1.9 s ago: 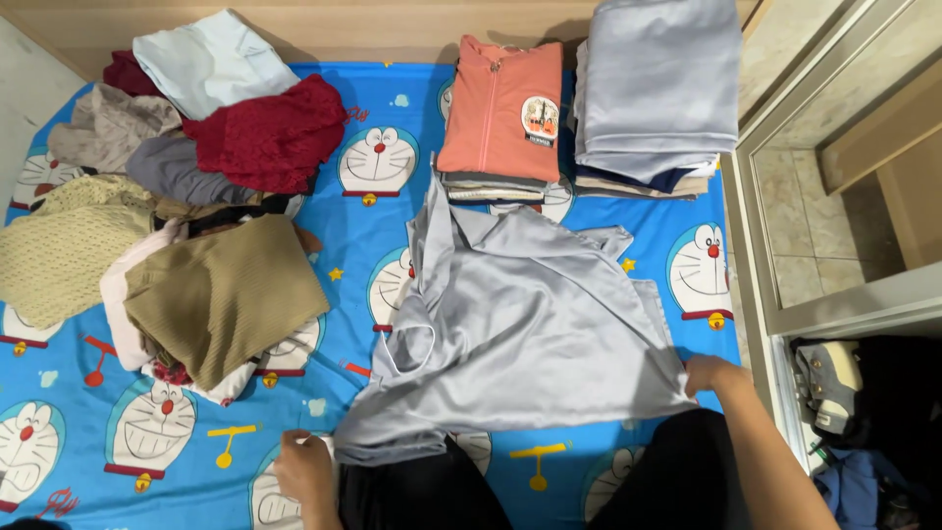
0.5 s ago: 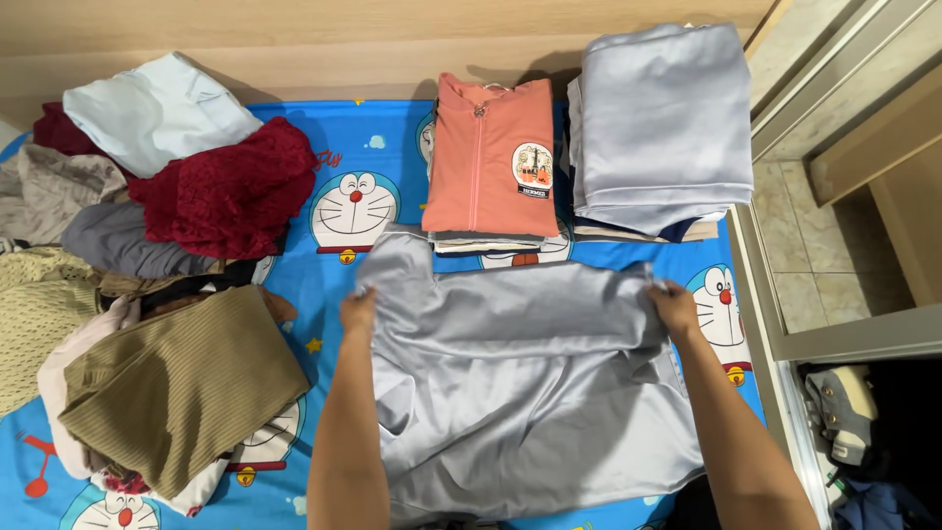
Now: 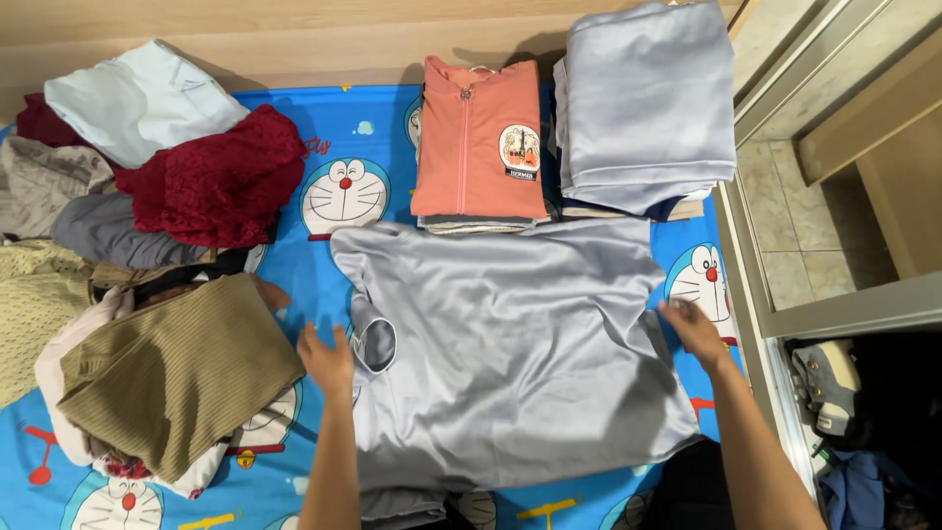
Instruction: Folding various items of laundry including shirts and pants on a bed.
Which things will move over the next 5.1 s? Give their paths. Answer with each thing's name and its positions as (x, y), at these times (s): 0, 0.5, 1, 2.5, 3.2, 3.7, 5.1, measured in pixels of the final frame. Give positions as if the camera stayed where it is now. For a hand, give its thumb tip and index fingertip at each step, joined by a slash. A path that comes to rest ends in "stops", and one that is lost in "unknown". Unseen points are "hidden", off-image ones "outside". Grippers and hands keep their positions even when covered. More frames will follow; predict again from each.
silver satin pajama shirt: (512, 361) (504, 355) (507, 371) (519, 348) (512, 357) (486, 374) (488, 369)
left hand: (341, 326)/(308, 321) (343, 430)/(322, 426) (375, 403)/(351, 365) (363, 253)/(361, 245) (380, 313)/(378, 297) (464, 380)/(465, 352) (588, 383)/(600, 353)
right hand: (659, 307)/(672, 298) (664, 423)/(677, 408) (648, 364)/(668, 355) (704, 227)/(706, 228) (658, 348)/(666, 347) (606, 366)/(593, 339) (658, 351)/(666, 355)

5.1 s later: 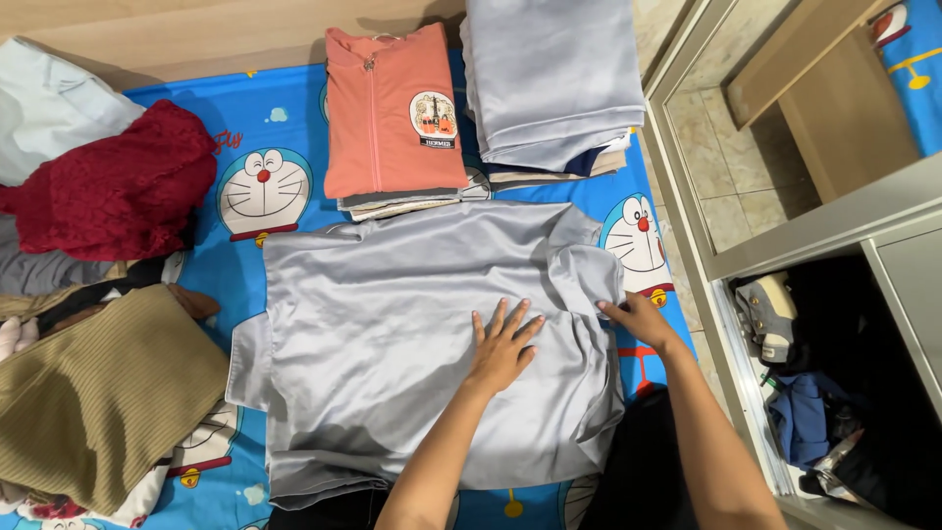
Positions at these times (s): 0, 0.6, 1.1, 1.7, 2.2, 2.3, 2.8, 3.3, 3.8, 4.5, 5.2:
silver satin pajama shirt: (439, 350) (446, 347) (454, 336) (458, 346) (461, 341) (452, 345) (449, 334) (451, 344) (469, 341) (460, 346) (451, 323)
left hand: (534, 350)/(541, 319) (448, 312)/(452, 294) (433, 320)/(430, 292) (426, 416)/(405, 363) (430, 411)/(406, 358) (428, 409)/(401, 357) (395, 411)/(382, 382) (353, 428)/(352, 405) (319, 449)/(287, 441) (285, 485)/(278, 487) (245, 395)/(261, 391)
right hand: (598, 308)/(609, 311) (589, 233)/(597, 246) (631, 223)/(641, 218) (625, 341)/(637, 335) (642, 335)/(646, 335) (652, 335)/(655, 336) (619, 397)/(634, 365) (634, 385)/(645, 376) (621, 391)/(652, 374) (657, 419)/(680, 419) (662, 346)/(652, 347)

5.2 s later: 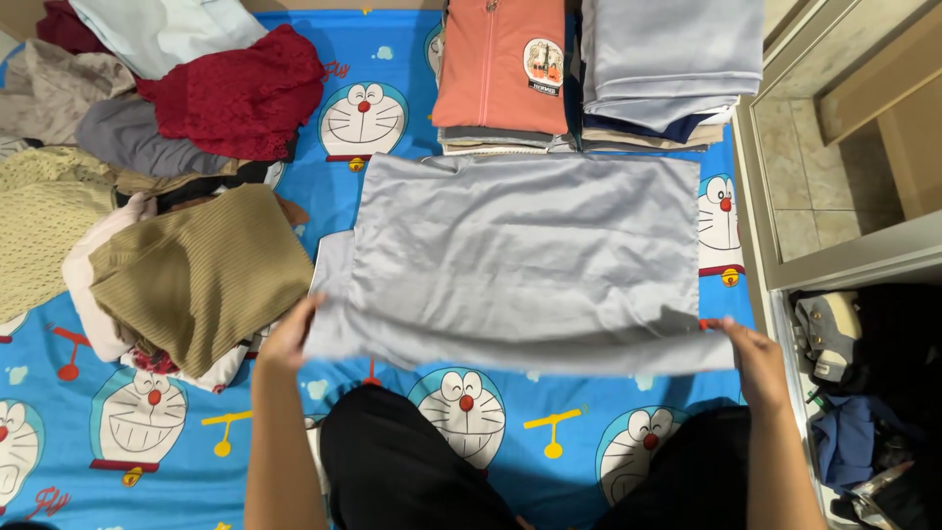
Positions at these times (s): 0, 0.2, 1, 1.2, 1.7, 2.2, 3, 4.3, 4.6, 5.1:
silver satin pajama shirt: (523, 265) (523, 247) (518, 245) (518, 246) (520, 247) (519, 244) (524, 245) (517, 262) stops
left hand: (321, 295)/(333, 296) (333, 221)/(349, 214) (352, 287)/(343, 284) (355, 284)/(347, 280) (354, 281)/(352, 279) (357, 279)/(355, 278) (357, 280)/(355, 279) (378, 320)/(379, 304) (373, 314)/(374, 304) (353, 307)/(369, 305)
right hand: (730, 323)/(716, 324) (730, 287)/(709, 286) (684, 304)/(686, 291) (696, 299)/(718, 291) (677, 291)/(694, 290) (693, 316)/(682, 311) (717, 302)/(713, 306) (634, 308)/(645, 280) (527, 293)/(518, 281) (457, 308)/(454, 300)

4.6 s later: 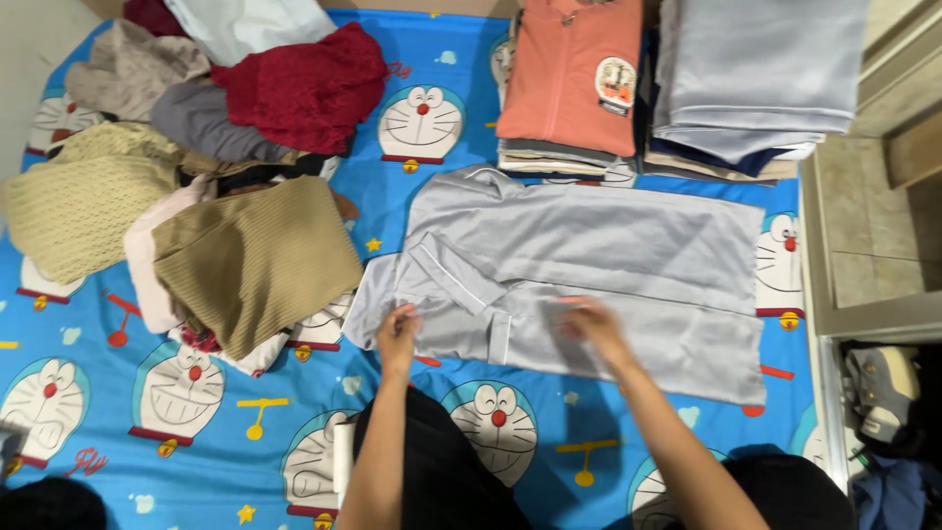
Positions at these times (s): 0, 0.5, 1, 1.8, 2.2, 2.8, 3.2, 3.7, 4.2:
silver satin pajama shirt: (571, 283) (571, 281) (563, 285) (558, 280) (560, 279) (569, 281) (575, 286) (570, 294) (569, 312)
left hand: (411, 317)/(412, 307) (391, 307)/(406, 306) (423, 293)/(410, 283) (389, 304)/(382, 300) (386, 303)/(381, 305) (387, 295)/(380, 298) (411, 206)/(407, 199) (441, 183)/(428, 187) (393, 250)/(390, 235)
right hand: (573, 313)/(565, 300) (499, 321)/(497, 312) (503, 317)/(501, 286) (741, 340)/(745, 306) (730, 359)/(762, 337) (743, 365)/(750, 342) (750, 282)/(746, 269) (739, 236)/(744, 198) (770, 319)/(774, 305)

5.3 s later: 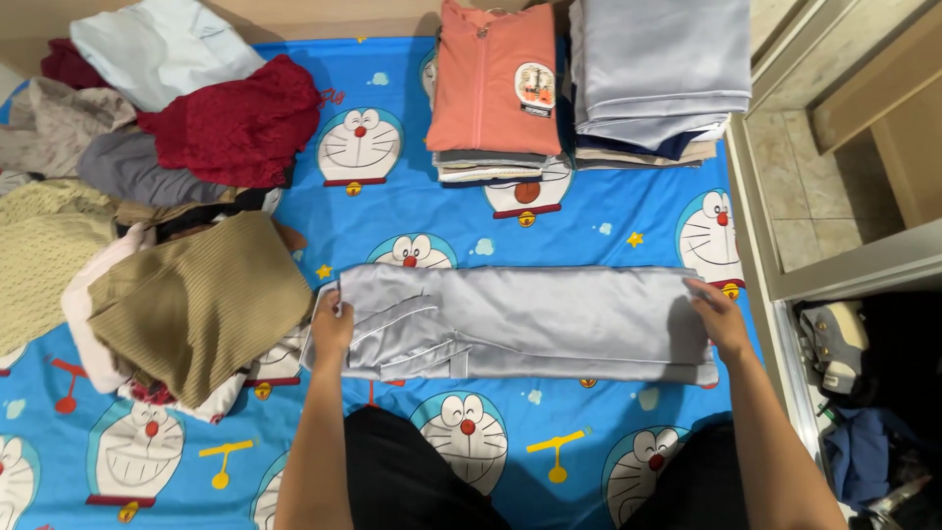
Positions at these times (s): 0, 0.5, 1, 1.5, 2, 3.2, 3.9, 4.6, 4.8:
silver satin pajama shirt: (518, 324) (511, 326) (511, 321) (516, 316) (509, 318) (509, 314) (529, 313) (598, 316) (597, 318)
left hand: (347, 302)/(336, 292) (348, 283)/(341, 268) (352, 278)/(342, 274) (356, 302)/(352, 294) (364, 315)/(355, 301) (352, 276)/(340, 260) (358, 341)/(358, 339) (528, 325)/(536, 314) (496, 316)/(493, 292)
right hand: (691, 300)/(689, 281) (688, 295)/(690, 267) (688, 276)/(696, 275) (622, 267)/(614, 252) (428, 310)/(417, 304) (458, 335)/(437, 303) (384, 305)/(392, 285) (616, 308)/(592, 288) (661, 335)/(633, 309)

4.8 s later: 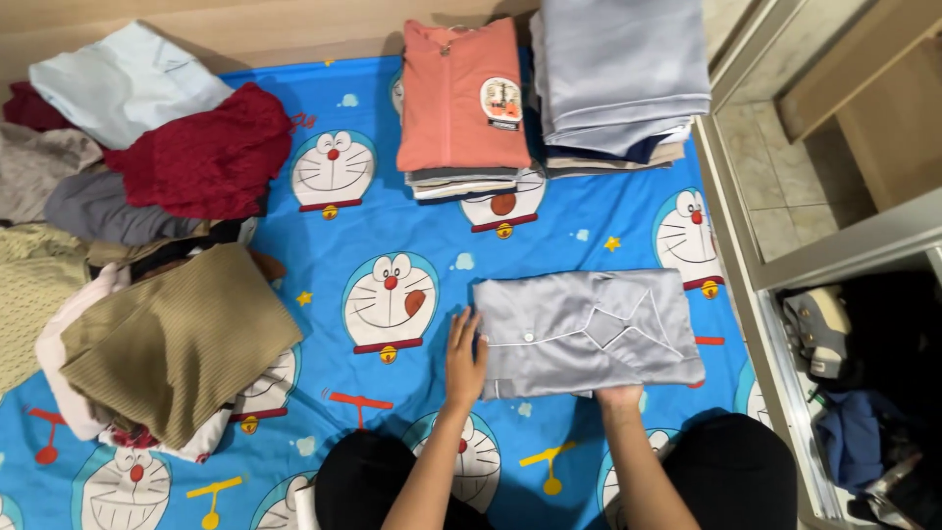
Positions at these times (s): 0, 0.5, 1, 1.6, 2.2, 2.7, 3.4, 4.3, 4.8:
silver satin pajama shirt: (586, 333) (591, 325) (606, 332) (599, 332) (601, 334) (542, 363) (536, 375) (529, 365) (512, 219)
left hand: (484, 338)/(479, 314) (519, 328)/(504, 296) (525, 315)/(519, 289) (511, 284)/(500, 281) (546, 290)/(538, 280) (479, 393)/(465, 389) (502, 316)/(498, 314) (492, 444)/(497, 438) (457, 316)/(467, 310)
right hand: (650, 346)/(621, 320) (662, 322)/(636, 308) (707, 349)/(694, 341) (564, 383)/(564, 389) (582, 373)/(582, 379) (576, 396)/(585, 371) (573, 325)/(564, 319) (561, 308)/(548, 312) (568, 135)/(548, 140)

